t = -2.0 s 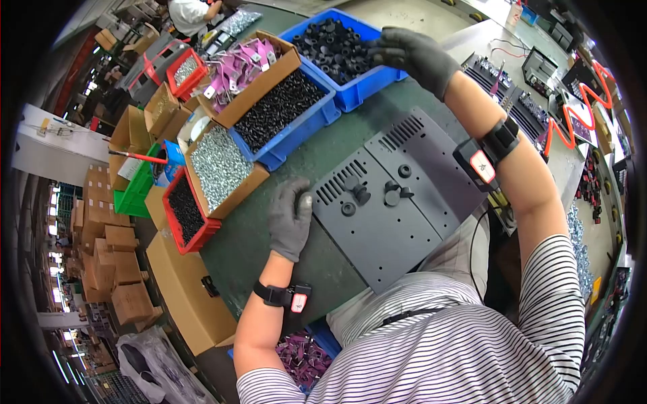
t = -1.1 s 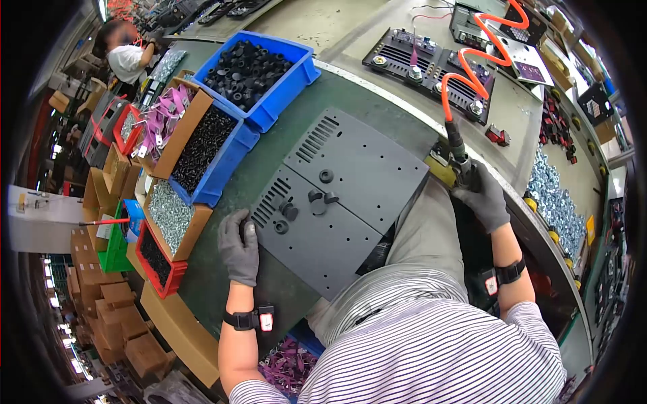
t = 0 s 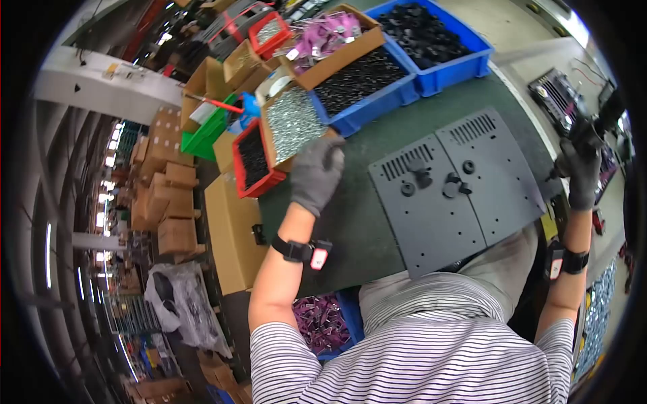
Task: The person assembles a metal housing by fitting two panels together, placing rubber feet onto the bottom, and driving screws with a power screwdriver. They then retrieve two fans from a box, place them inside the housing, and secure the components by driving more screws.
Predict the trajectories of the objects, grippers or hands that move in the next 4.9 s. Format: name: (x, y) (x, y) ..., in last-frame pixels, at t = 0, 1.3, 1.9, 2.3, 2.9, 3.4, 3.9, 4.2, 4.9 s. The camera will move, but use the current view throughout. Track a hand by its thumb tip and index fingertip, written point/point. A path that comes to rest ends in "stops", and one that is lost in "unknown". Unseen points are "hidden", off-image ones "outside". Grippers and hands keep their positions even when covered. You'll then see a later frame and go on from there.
power screwdriver: (584, 141) (588, 143) (589, 145) (586, 145) (580, 153) (587, 159) (593, 219) (570, 225) (491, 237)
handful of silver screws: hidden (268, 134) (268, 134) (270, 143) (314, 174) hidden hidden hidden (401, 250)
left hand: (341, 152)/(337, 141) (262, 121)/(271, 116) (266, 124)/(268, 119) (262, 126)/(271, 121) (319, 168)/(332, 168) (357, 196)/(351, 189) (290, 200)/(298, 200) (326, 199)/(319, 194) (404, 221)/(419, 224)
right hand: (565, 141)/(575, 128) (567, 148)/(570, 126) (565, 149)/(571, 128) (561, 151)/(566, 129) (551, 161)/(558, 133) (564, 160)/(573, 138) (603, 217)/(601, 181) (580, 233)/(569, 177) (483, 258)/(483, 190)

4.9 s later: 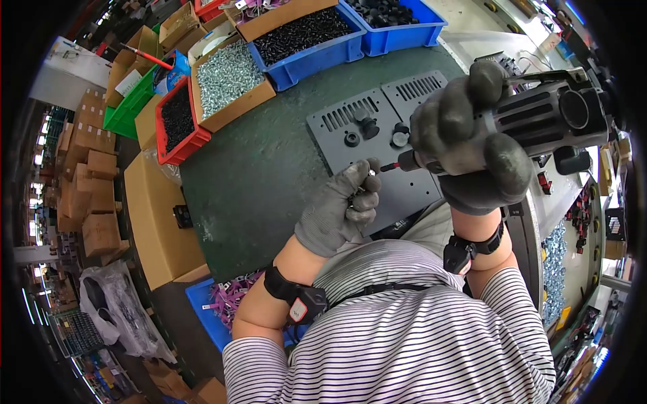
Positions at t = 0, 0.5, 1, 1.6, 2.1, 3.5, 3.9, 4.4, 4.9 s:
power screwdriver: (500, 126) (507, 161) (504, 141) (490, 105) (396, 32) (445, 62) (485, 95) (484, 103) (493, 95)
handful of silver screws: (356, 197) (362, 201) (369, 197) hidden hidden (306, 161) (340, 180) (353, 184) hidden
black rubber foot: (352, 139) (352, 139) (352, 139) (352, 139) (311, 124) hidden (320, 123) stops
left hand: (358, 162)/(374, 166) (371, 166)/(392, 171) (378, 162)/(395, 166) (361, 159)/(370, 165) (316, 127)/(308, 115) (307, 136)/(321, 131) (346, 155)/(361, 149) (355, 151)/(379, 157) (380, 140)/(385, 137)
right hand: (499, 147)/(481, 84) (480, 198)/(485, 127) (503, 158)/(486, 113) (500, 101)/(475, 66) (372, 45)/(363, 31) (416, 86)/(403, 39) (476, 114)/(456, 58) (468, 118)/(454, 74) (503, 95)/(480, 65)

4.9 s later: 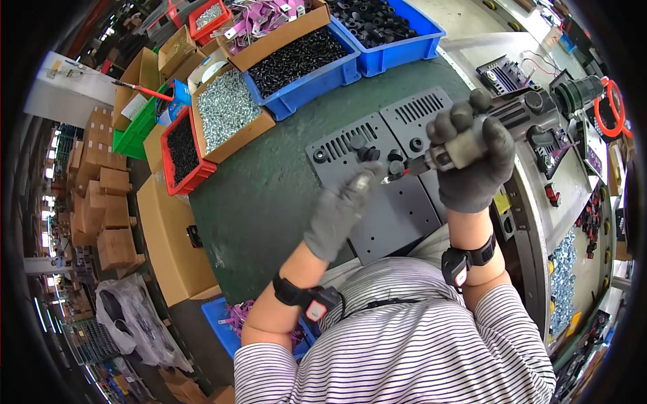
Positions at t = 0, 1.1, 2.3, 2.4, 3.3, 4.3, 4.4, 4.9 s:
power screwdriver: (490, 131) (451, 51) (432, 53) (465, 77) (541, 111) (462, 37) (444, 41) (394, 37)
black rubber foot: (371, 155) (375, 129) stops
black rubber foot: (363, 153) (363, 153) (363, 153) (363, 153) (386, 137) (398, 115) stops
left hand: (374, 178)/(381, 172) (374, 132)/(374, 119) (353, 148)/(369, 158) (346, 141)/(358, 174) (395, 138)/(386, 132) (399, 121)/(391, 111) (399, 122)/(390, 113) (399, 122)/(385, 118)
right hand: (500, 132)/(477, 95) (423, 61)/(418, 41) (392, 81)/(385, 46) (444, 99)/(427, 46) (536, 125)/(515, 80) (433, 47)/(429, 32) (411, 51)/(412, 29) (376, 68)/(373, 56)

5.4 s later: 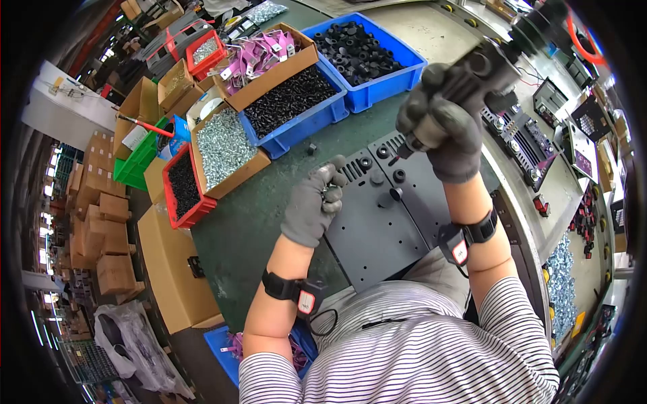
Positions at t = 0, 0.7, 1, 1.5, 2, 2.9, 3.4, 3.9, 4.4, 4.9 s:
power screwdriver: (465, 91) (520, 175) (529, 179) (530, 137) (509, 85) (442, 63) (456, 66) (517, 142) (530, 190) (545, 199)
handful of silver screws: (326, 193) (374, 230) (385, 228) hidden hidden hidden (334, 181) (374, 211) hidden hidden
black rubber foot: (398, 176) (398, 176) (398, 176) (401, 176) (427, 128) stops
left hand: (331, 170)/(341, 162) (383, 201)/(396, 194) (394, 201)/(410, 199) (402, 179)/(387, 173) (430, 128)/(420, 119) (427, 134)/(417, 128) (336, 157)/(346, 149) (370, 195)/(382, 194) (407, 206)/(423, 206) (425, 204)/(441, 204)
right hand: (443, 107)/(425, 74) (498, 195)/(491, 139) (507, 203)/(496, 146) (524, 140)/(511, 110) (490, 83)/(488, 74) (424, 82)/(425, 72) (436, 75)/(436, 60) (506, 155)/(484, 113) (524, 211)/(511, 160) (553, 209)/(541, 168)

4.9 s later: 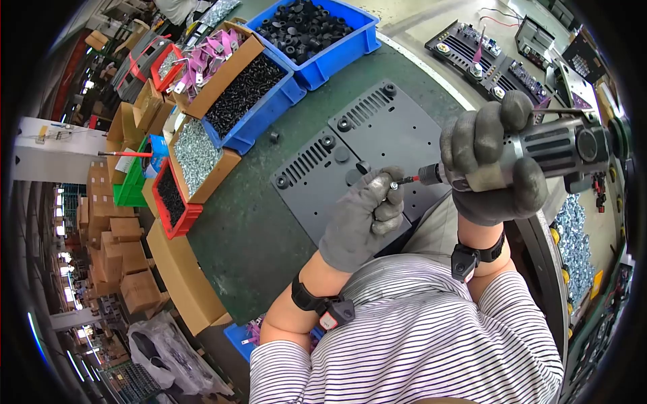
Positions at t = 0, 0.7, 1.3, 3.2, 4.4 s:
power screwdriver: (521, 157) (497, 154) (517, 155) (502, 103) (475, 230)
black rubber foot: (363, 167) (363, 167) (364, 170) (481, 167) hidden
left hand: (380, 178)/(402, 174) (371, 192)/(390, 189) (370, 174)/(358, 153) (411, 131)/(418, 122) (361, 194)/(359, 238)
right hand: (534, 171)/(511, 113) (515, 154)/(488, 107) (536, 156)/(507, 112) (479, 131)/(472, 94) (469, 267)/(462, 174)

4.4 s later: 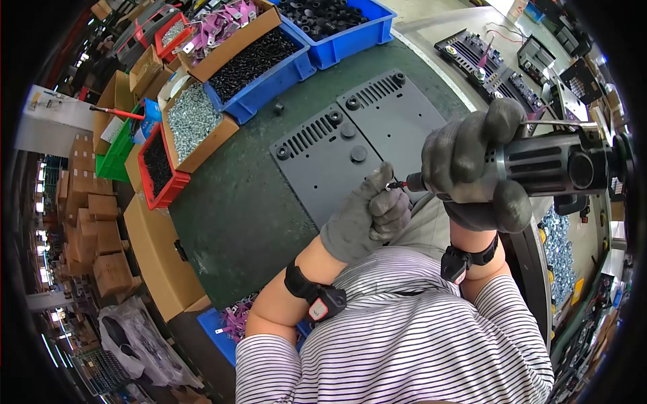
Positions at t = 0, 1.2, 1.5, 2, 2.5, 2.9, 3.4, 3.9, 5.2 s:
power screwdriver: (516, 167) (490, 132) (470, 125) (505, 127) (462, 115) (451, 104) (487, 119) (521, 171) (464, 144)
handful of silver screws: hidden hidden hidden (330, 170) (315, 187) (327, 205) hidden hidden (325, 189)
black rubber foot: (358, 155) (418, 188) (418, 188) (415, 188) (415, 188) (415, 188) (415, 188) (415, 188) hidden
black rubber foot: (348, 131) (348, 131) (348, 131) (348, 131) (348, 131) (348, 131) (348, 131) (372, 179) (389, 206)
left hand: (376, 161)/(369, 208) (421, 194)/(413, 181) (424, 192)/(407, 185) (336, 142)/(349, 135) (312, 161)/(319, 150) (329, 175)/(344, 164) (359, 173)/(368, 169) (378, 182)/(373, 172) (334, 156)/(348, 156)
right hand: (514, 201)/(501, 121) (446, 157)/(446, 120) (426, 163)/(423, 130) (473, 161)/(457, 101) (437, 143)/(412, 74) (422, 124)/(403, 57) (494, 117)/(457, 71) (507, 188)/(493, 130) (404, 191)/(396, 136)

